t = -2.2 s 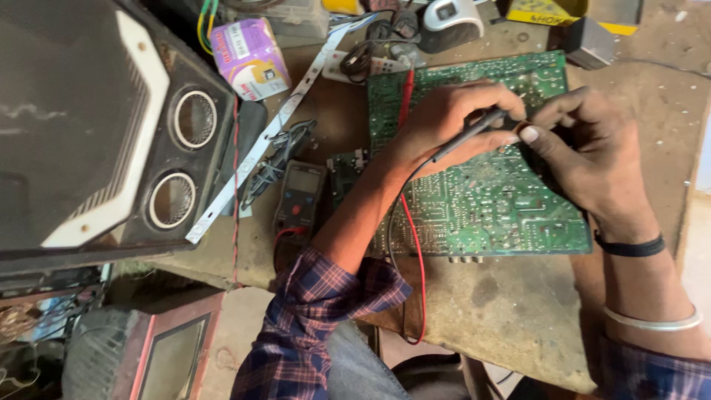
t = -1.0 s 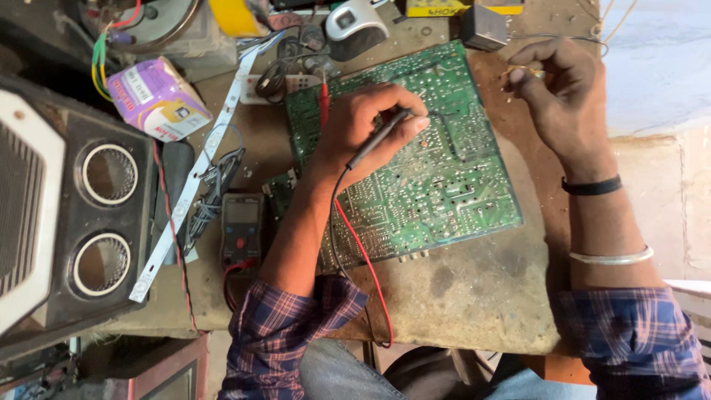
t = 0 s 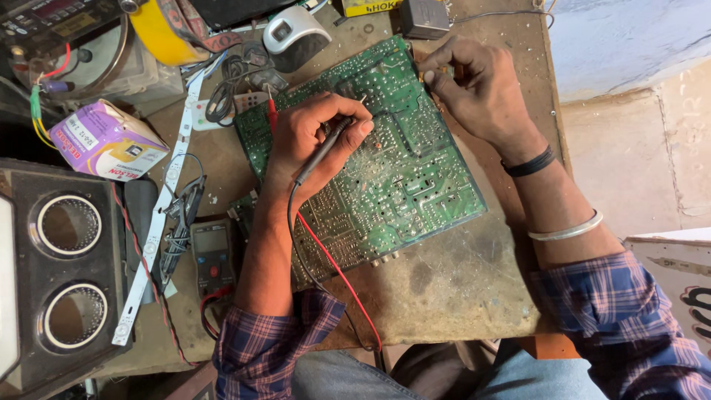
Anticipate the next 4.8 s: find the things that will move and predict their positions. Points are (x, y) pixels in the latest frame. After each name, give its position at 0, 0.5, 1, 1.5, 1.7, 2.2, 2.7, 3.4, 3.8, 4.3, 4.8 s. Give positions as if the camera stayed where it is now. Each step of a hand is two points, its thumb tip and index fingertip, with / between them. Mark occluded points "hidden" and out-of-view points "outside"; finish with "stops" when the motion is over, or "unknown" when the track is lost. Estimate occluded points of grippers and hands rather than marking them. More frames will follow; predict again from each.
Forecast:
black multimeter probe: (323, 150) (322, 151) (330, 139) (345, 102) (344, 95) (331, 99) (333, 99) (334, 105) (333, 106) (333, 99) (333, 105)
small amber screwdriver: (451, 73) (456, 75) (473, 72) (487, 55) (495, 58) hidden hidden hidden hidden hidden hidden
left hand: (373, 125)/(364, 120) (370, 124)/(362, 119) (376, 119)/(375, 100) (380, 90)/(379, 50) (373, 88)/(374, 52) (364, 90)/(362, 55) (369, 87)/(367, 53) (370, 90)/(368, 58) (369, 94)/(366, 63) stops
right hand: (429, 75)/(430, 71) (430, 80)/(428, 78) (450, 76)/(440, 67) (471, 62)/(474, 55) (481, 63)/(488, 60) (468, 63)/(465, 55) (468, 64)/(464, 57) (457, 62)/(457, 59) (462, 56)/(462, 55) (464, 64)/(469, 61) (471, 58)/(471, 58)

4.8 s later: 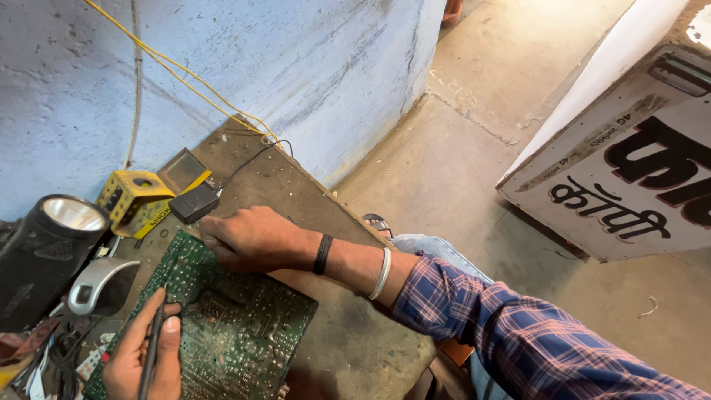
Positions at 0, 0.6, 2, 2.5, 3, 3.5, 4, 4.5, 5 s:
black multimeter probe: (151, 353) (154, 352) (170, 386) (168, 389) stops
left hand: (174, 319)/(158, 296) (176, 319)/(161, 297) (184, 342)/(176, 331) stops
right hand: (215, 241)/(217, 238) (216, 250)/(216, 242) (206, 265)/(207, 260) (207, 268)/(205, 266) (209, 266)/(203, 265) stops

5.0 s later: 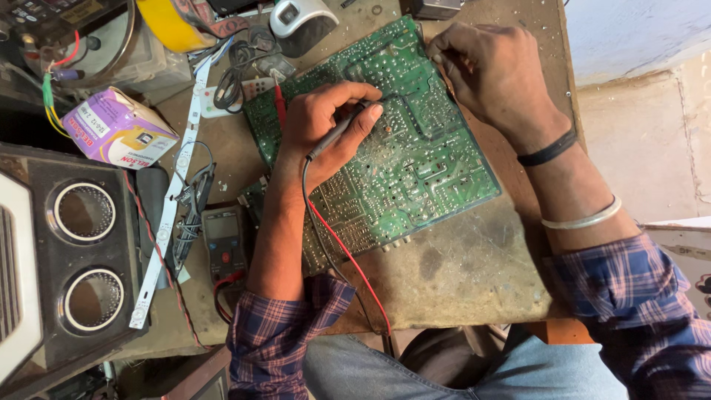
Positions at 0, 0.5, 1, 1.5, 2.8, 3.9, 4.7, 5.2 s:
black multimeter probe: (336, 131) (334, 136) (336, 135) (336, 137) (339, 141) (340, 140) (336, 144) (330, 147)
left hand: (381, 111)/(375, 95) (381, 108)/(374, 93) (377, 118)/(374, 96) (377, 119)/(374, 100) (376, 127)/(369, 104) (372, 118)/(367, 104) (374, 125)/(365, 108) (373, 127)/(361, 112)
right hand: (440, 58)/(442, 58) (448, 66)/(443, 67) (394, 101)/(397, 77) (391, 111)/(395, 101) (389, 106)/(393, 99) (389, 100)/(394, 94) (387, 92)/(394, 90) (387, 93)/(391, 87)

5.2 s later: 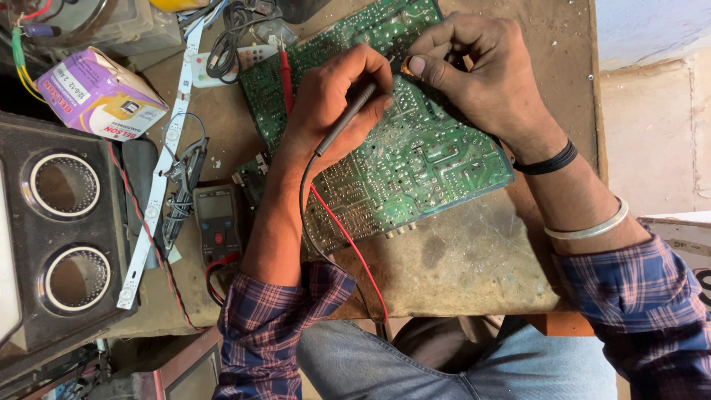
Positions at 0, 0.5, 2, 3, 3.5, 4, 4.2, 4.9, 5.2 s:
black multimeter probe: (345, 118) (355, 128) (318, 109) (320, 115) stops
small amber screwdriver: (408, 67) (407, 66) (427, 91) (425, 91) (423, 87) (424, 85) (423, 85) (425, 89) (427, 90)
left hand: (394, 99)/(383, 81) (396, 106)/(384, 90) (386, 83)/(359, 79) (386, 91)/(366, 87) (385, 87)/(365, 85) (382, 92)/(357, 84) (385, 96)/(359, 86) (384, 90)/(358, 87) (385, 88)/(361, 88)
right hand: (412, 63)/(418, 56) (410, 63)/(417, 60) (397, 95)/(405, 85) (395, 99)/(406, 85) (392, 99)/(403, 84) (392, 103)/(406, 87) (390, 103)/(405, 87) (395, 102)/(406, 86) (393, 103)/(414, 96)

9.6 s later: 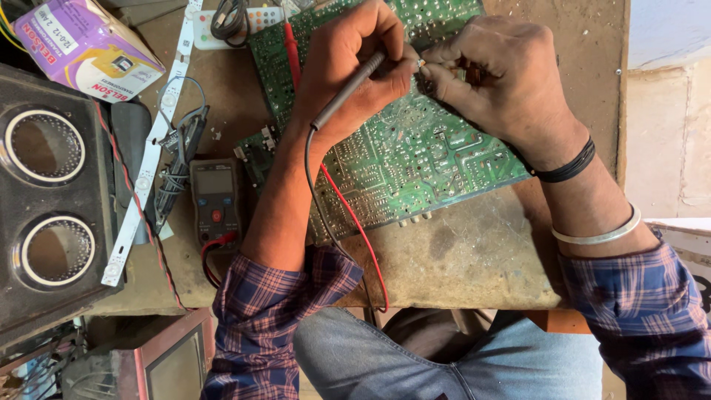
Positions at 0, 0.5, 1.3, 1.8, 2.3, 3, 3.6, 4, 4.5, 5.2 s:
black multimeter probe: (348, 90) (350, 93) (346, 97) (353, 106) (349, 101) (351, 99) (337, 103) (344, 106) (349, 61) (329, 12)
left hand: (413, 62)/(394, 56) (426, 69)/(393, 52) (419, 73)/(393, 58) (419, 78)/(399, 66) (426, 72)/(391, 61) (419, 71)/(390, 63) (416, 73)/(387, 64) (417, 76)/(395, 67) (422, 52)/(406, 44) (362, 22)/(345, 11)
right hand: (432, 70)/(449, 65) (425, 71)/(436, 58) (434, 72)/(442, 67) (441, 74)/(459, 86) (432, 71)/(449, 68) (430, 63)/(436, 58) (441, 71)/(449, 74) (446, 75)/(452, 76) (471, 78)/(484, 38) (470, 65)/(475, 44)

